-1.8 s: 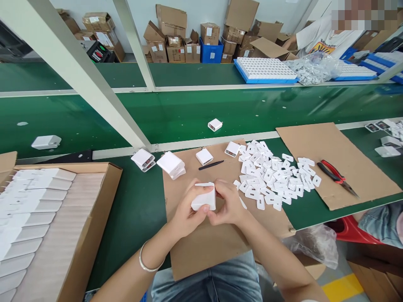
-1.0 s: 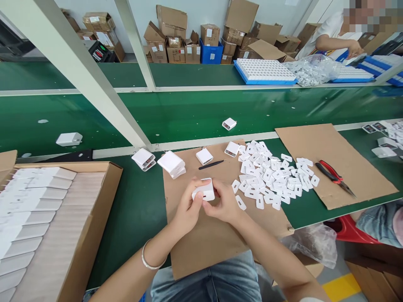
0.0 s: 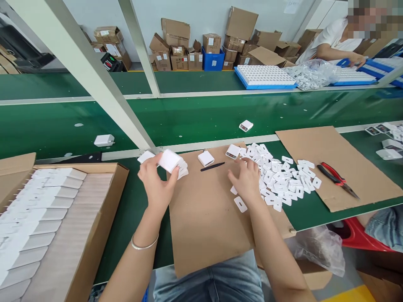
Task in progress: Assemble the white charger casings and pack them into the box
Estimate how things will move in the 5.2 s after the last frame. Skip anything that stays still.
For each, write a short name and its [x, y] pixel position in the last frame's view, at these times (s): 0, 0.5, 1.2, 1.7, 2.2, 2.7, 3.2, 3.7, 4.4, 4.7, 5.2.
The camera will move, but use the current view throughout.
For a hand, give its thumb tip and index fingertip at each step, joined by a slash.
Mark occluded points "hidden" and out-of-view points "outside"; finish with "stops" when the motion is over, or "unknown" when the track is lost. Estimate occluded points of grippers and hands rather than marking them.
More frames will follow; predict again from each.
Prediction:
white charger casing: [206, 158] [206, 158] [209, 156] [216, 169] [207, 181] stops
white charger end cover: hidden hidden [242, 161] [233, 163] [219, 179] [214, 181] [203, 184] [206, 183] [206, 186] [206, 185] [209, 184]
left hand: [177, 168]/[161, 156] [184, 186]/[177, 179] [206, 165]/[206, 154] [208, 168]/[213, 162] [197, 183]/[209, 176] [194, 180]/[207, 182] [202, 184]/[208, 183] stops
right hand: [231, 170]/[235, 162] [240, 172]/[239, 167] [241, 163]/[241, 161] [236, 165]/[234, 162] [224, 184]/[220, 179] [216, 188]/[214, 178] [212, 190]/[204, 183] [212, 190]/[202, 184] [210, 191]/[205, 183] [210, 191]/[207, 189] [210, 191]/[205, 185]

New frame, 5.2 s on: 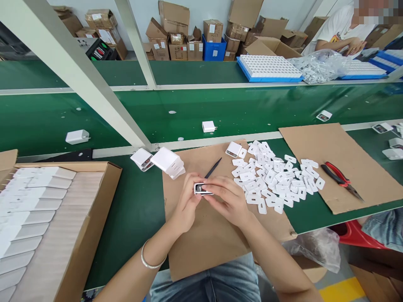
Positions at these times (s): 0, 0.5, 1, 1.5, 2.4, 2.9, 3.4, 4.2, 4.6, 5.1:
white charger casing: [201, 189] [207, 190] [207, 191] [202, 189] [210, 186] [210, 190] [208, 187] [209, 187] [208, 189] [211, 191]
white charger end cover: [207, 188] [207, 190] [209, 193] [203, 194] [210, 194] [211, 200] [209, 196] [209, 192] [209, 196] [211, 199]
left hand: [200, 191]/[207, 184] [201, 188]/[211, 186] [202, 194]/[209, 185] [197, 193]/[204, 185] [208, 192]/[209, 185] [208, 196]/[207, 187] [207, 190]/[208, 187] [209, 191]/[212, 180] [210, 196]/[213, 183] [207, 197]/[214, 184]
right hand: [208, 195]/[202, 190] [209, 191]/[202, 181] [207, 197]/[204, 178] [209, 192]/[206, 180] [211, 191]/[220, 193] [208, 199]/[221, 197] [210, 192]/[219, 194] [208, 189]/[216, 193] [209, 195]/[214, 194] [211, 195]/[221, 195]

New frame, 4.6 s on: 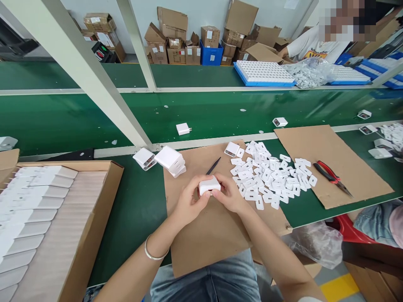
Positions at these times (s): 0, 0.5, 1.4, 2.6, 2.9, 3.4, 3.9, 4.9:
white charger casing: [209, 185] [212, 187] [211, 189] [210, 192] [213, 192] [211, 197] [210, 184] [207, 186]
left hand: [211, 191]/[213, 179] [208, 192]/[215, 181] [212, 196]/[216, 183] [211, 200]/[217, 186] [217, 203]/[210, 186] [217, 206]/[208, 199] [204, 184]/[206, 192] [206, 183]/[204, 191]
right hand: [210, 190]/[214, 191] [212, 190]/[221, 191] [211, 193]/[216, 191] [209, 205]/[221, 195] [218, 201]/[223, 194] [210, 208]/[224, 197] [213, 178]/[217, 193] [204, 195]/[219, 192]

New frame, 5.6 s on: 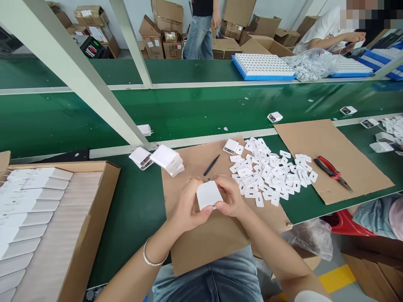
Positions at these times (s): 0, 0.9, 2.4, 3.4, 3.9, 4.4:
white charger casing: [208, 195] [209, 183] [207, 189] [207, 178] [203, 181] [206, 189]
white charger end cover: hidden [211, 187] hidden hidden [203, 181] [206, 187]
left hand: [214, 205]/[207, 193] [212, 190]/[208, 183] [210, 196]/[207, 188] [195, 176]/[202, 187] [205, 182]/[208, 180] [209, 193]/[210, 184]
right hand: [214, 206]/[221, 196] [208, 181]/[214, 189] [209, 196]/[217, 193] [215, 167]/[211, 186] [206, 178]/[209, 189] [209, 193]/[208, 178]

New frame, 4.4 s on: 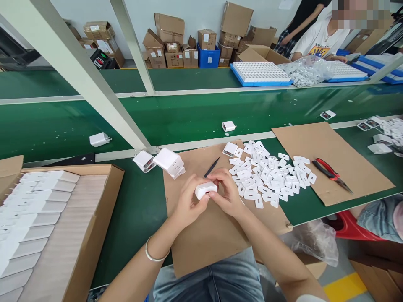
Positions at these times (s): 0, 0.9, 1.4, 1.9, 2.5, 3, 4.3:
white charger casing: [206, 190] [201, 183] [200, 183] [204, 188] [201, 183] [201, 183] [198, 186]
white charger end cover: [207, 188] [204, 182] [224, 172] stops
white charger end cover: hidden hidden hidden [241, 166] [203, 183] [201, 183] [199, 186]
white charger casing: [99, 139] [99, 139] [99, 139] [99, 139] [99, 139] [99, 139] [186, 151]
left hand: [209, 193]/[210, 184] [205, 181]/[198, 187] [205, 182]/[201, 183] [194, 182]/[205, 183] [201, 180]/[201, 182] [199, 180]/[202, 181] [194, 184]/[201, 182]
right hand: [209, 193]/[208, 179] [207, 187]/[202, 179] [231, 166]/[227, 163] [237, 166]/[237, 162] [211, 187]/[205, 179] [209, 188]/[205, 178] [191, 151]/[185, 145]

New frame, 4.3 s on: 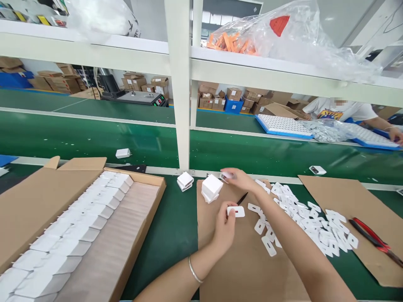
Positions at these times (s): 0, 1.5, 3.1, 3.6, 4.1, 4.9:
white charger casing: [236, 211] [247, 211] [242, 207] [244, 209] [243, 210] [251, 219]
white charger end cover: [236, 211] [250, 221] [242, 210] [245, 208] [243, 209] hidden
white charger casing: [226, 176] [239, 188] stops
left hand: [233, 207]/[237, 208] [252, 215]/[245, 208] [239, 199]/[239, 212] [245, 202]/[244, 207] [239, 205]/[245, 207] [254, 231]/[246, 204]
right hand: [226, 178]/[221, 171] [248, 216]/[258, 217] [242, 203]/[244, 222] [241, 216]/[254, 216] [241, 217]/[252, 218] [269, 224]/[249, 216]

